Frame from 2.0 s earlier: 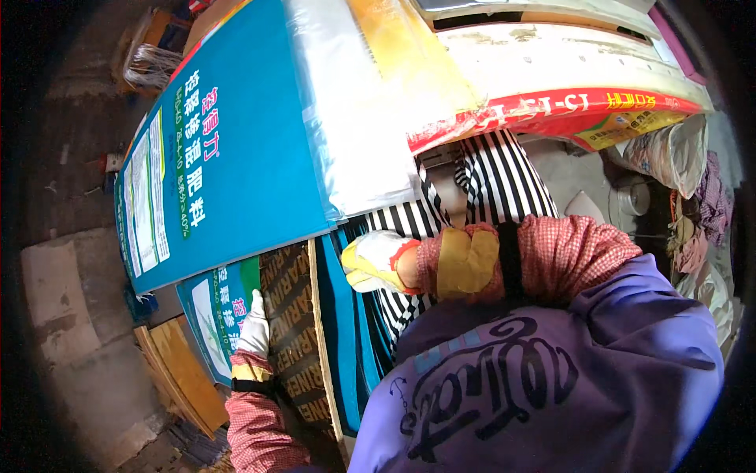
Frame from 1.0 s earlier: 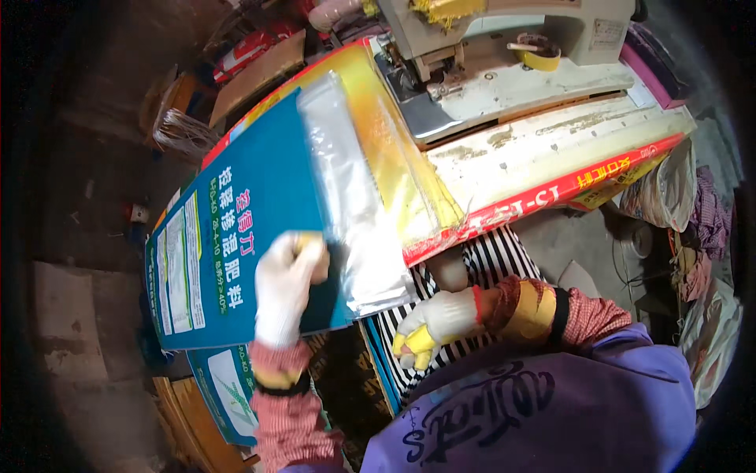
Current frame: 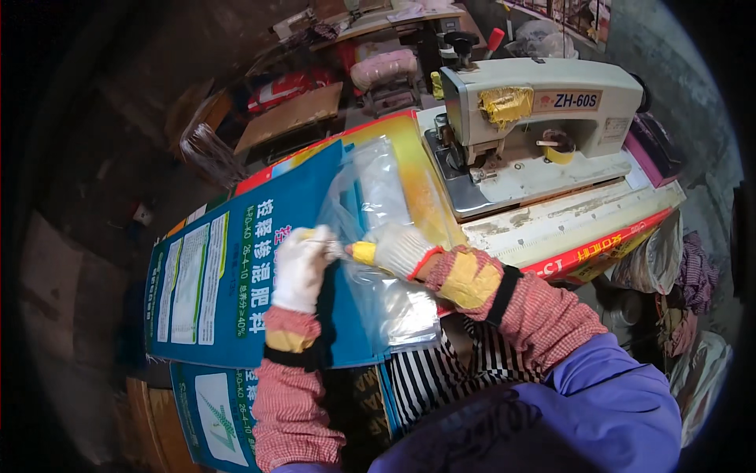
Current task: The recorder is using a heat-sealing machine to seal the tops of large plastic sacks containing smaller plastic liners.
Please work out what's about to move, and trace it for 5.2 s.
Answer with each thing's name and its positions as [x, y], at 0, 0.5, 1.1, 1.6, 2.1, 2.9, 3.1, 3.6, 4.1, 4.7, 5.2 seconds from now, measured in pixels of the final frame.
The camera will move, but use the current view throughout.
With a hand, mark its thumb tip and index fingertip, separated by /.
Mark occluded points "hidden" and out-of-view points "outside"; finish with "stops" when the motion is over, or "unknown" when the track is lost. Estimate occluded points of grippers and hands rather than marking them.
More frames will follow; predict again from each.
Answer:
teal plastic sack with clear liner: [262, 274] [261, 266] [271, 319] [276, 343] [275, 338] [301, 296] [313, 306] [289, 309] [400, 330] [390, 320] [388, 271]
left hand: [326, 233]/[325, 242] [362, 355]/[365, 352] [328, 187]/[300, 168] [314, 197]/[302, 186] [308, 185]/[310, 177] [334, 52]/[332, 52] [356, 64]/[353, 64] [289, 71]/[286, 74] [425, 165]/[430, 161] [420, 174]/[424, 170] [400, 100]/[405, 96]
right hand: [359, 253]/[378, 252] [334, 155]/[339, 149] [298, 252]/[315, 228] [278, 304]/[280, 262] [298, 294]/[303, 267] [413, 307]/[420, 286] [450, 271]/[454, 239] [406, 286]/[401, 269] [520, 313]/[511, 316] [518, 309]/[517, 297] [472, 236]/[474, 232]

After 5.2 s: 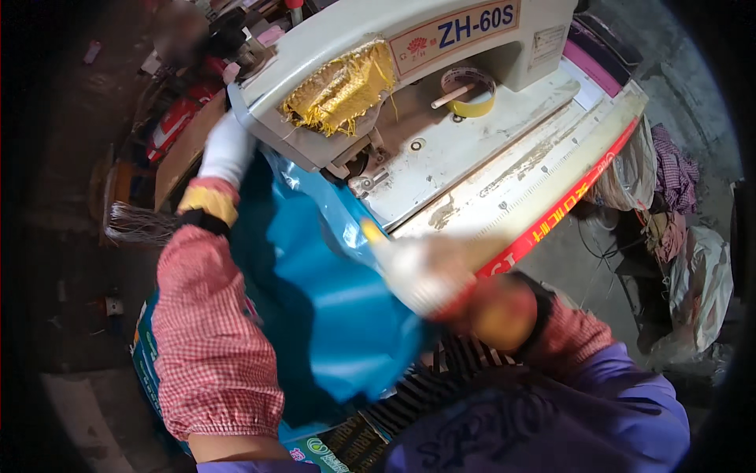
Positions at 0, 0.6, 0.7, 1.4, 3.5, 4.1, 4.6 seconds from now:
teal plastic sack with clear liner: [319, 307] [268, 231] [261, 235] [264, 324] [277, 327] [313, 341] [281, 331]
left hand: [229, 128]/[235, 117] [440, 298]/[419, 271] [448, 327]/[437, 279] outside [427, 436]/[414, 436] [444, 432]/[439, 429] [462, 435]/[453, 436]
right hand: [378, 266]/[379, 258] [345, 217]/[341, 210] [338, 219]/[334, 211] [304, 218]/[309, 216] [344, 237]/[350, 212] [393, 215]/[380, 212] [373, 345]/[363, 335]

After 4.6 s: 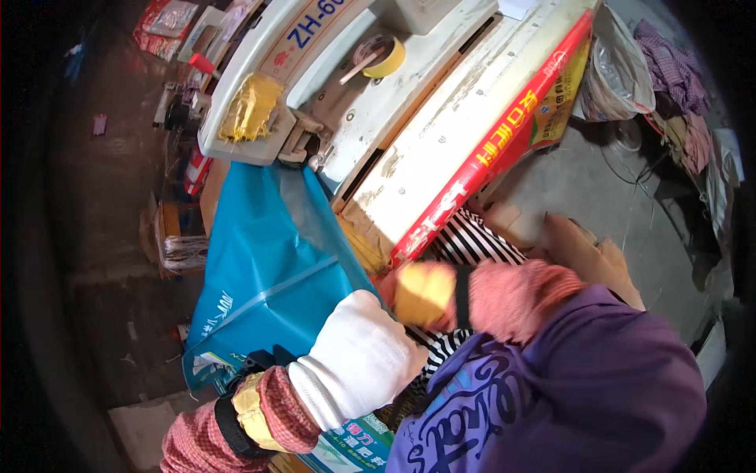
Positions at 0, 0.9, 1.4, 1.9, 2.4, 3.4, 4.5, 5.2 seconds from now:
teal plastic sack with clear liner: [269, 270] [272, 252] [245, 233] [239, 218] [200, 234] [157, 377] [310, 334] [289, 370]
left hand: [411, 359]/[402, 359] [428, 354]/[401, 354] [382, 308]/[369, 306] [321, 344]/[293, 334] [346, 239]/[340, 245] [256, 359]/[210, 349] [284, 407]/[276, 401] [294, 435]/[297, 427]
right hand: [365, 287]/[360, 281] [311, 222]/[316, 217] [314, 190]/[312, 196] [350, 233]/[348, 224] [325, 198]/[332, 190] [296, 249]/[278, 246] [235, 262]/[200, 243] [325, 268]/[322, 256]

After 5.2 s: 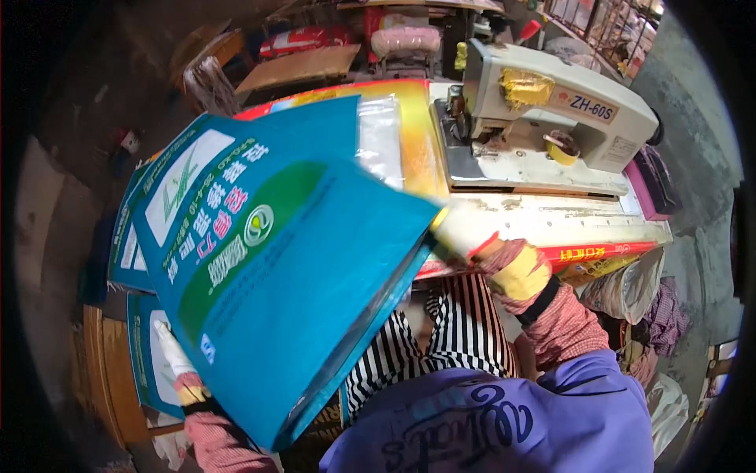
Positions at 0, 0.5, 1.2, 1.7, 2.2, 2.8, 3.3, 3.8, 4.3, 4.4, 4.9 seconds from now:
teal plastic sack with clear liner: [278, 260] [288, 262] [260, 277] [274, 258] [238, 326] [245, 374] [219, 369] stops
teal plastic sack with clear liner: [295, 130] [295, 130] [295, 130] [295, 130] [295, 130] [295, 130] [295, 130] [281, 198] [257, 208] [257, 200] [244, 219]
left hand: [160, 323]/[167, 318] [263, 375]/[270, 366] [291, 407]/[292, 417] [295, 408]/[300, 393] [313, 453]/[311, 455] [328, 452]/[327, 456] [330, 305]/[319, 306] [372, 274]/[362, 277] [343, 243]/[333, 247] [277, 229]/[275, 233] [172, 279]/[156, 259]
right hand: [415, 213]/[408, 203] [418, 296]/[414, 253] [390, 256]/[376, 245] [411, 180]/[402, 163] [376, 279]/[369, 257] [331, 290]/[326, 282] [370, 325]/[366, 315] [394, 239]/[397, 246] [350, 239]/[361, 241] [371, 246]/[383, 244] [313, 174]/[313, 171]

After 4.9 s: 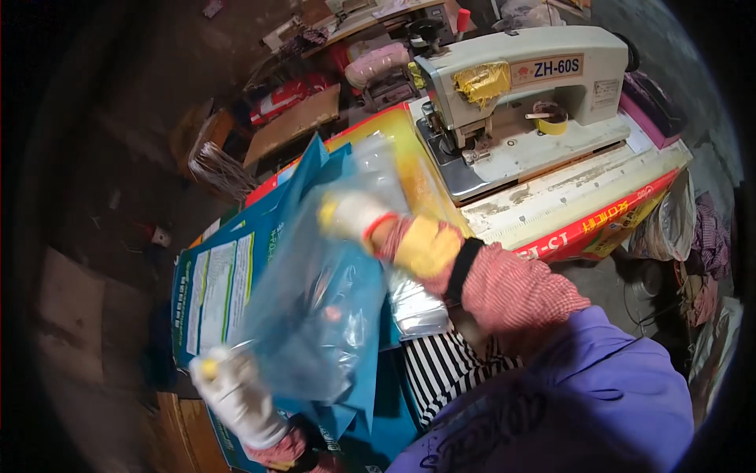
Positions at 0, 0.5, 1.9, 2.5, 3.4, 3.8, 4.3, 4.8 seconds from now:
teal plastic sack with clear liner: [283, 290] [298, 309] [327, 299] [344, 289] [404, 310] [412, 305] [414, 293] [372, 261]
left hand: [233, 363]/[215, 351] [419, 440]/[417, 433] [343, 65]/[342, 63] [357, 76]/[352, 75] [415, 147]/[423, 137] [413, 141]/[420, 136] [422, 163]/[428, 159] [377, 93]/[378, 83]
right hand: [329, 235]/[328, 231] [356, 171]/[351, 189] [395, 355]/[391, 346] [470, 270]/[464, 256] [508, 293]/[508, 292] [528, 267]/[521, 259] [539, 307]/[538, 299] [459, 208]/[461, 213]

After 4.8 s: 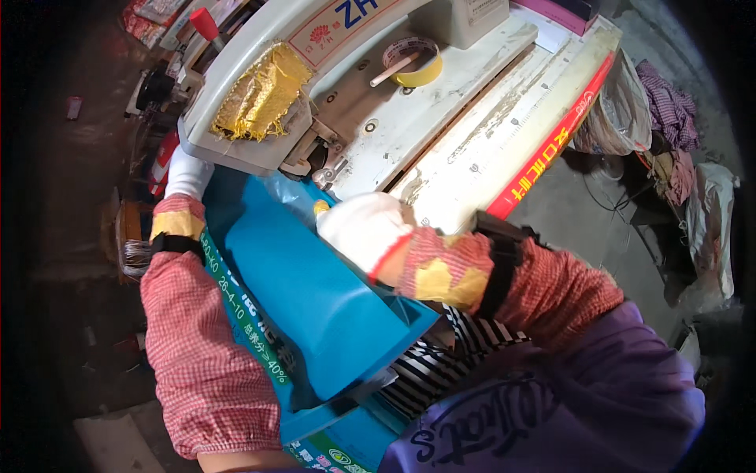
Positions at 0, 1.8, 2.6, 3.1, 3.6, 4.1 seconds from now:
teal plastic sack with clear liner: [307, 302] [280, 257] [308, 314] [234, 261] [233, 290] [233, 299]
left hand: [213, 135]/[210, 122] [367, 337]/[336, 347] [447, 424]/[432, 420] [402, 377]/[369, 368] [431, 374]/[413, 375] [412, 392]/[392, 401]
right hand: [352, 235]/[358, 234] [345, 233]/[329, 219] [342, 275]/[330, 245] [314, 228]/[317, 219] [308, 238]/[314, 228] [297, 239]/[307, 233]

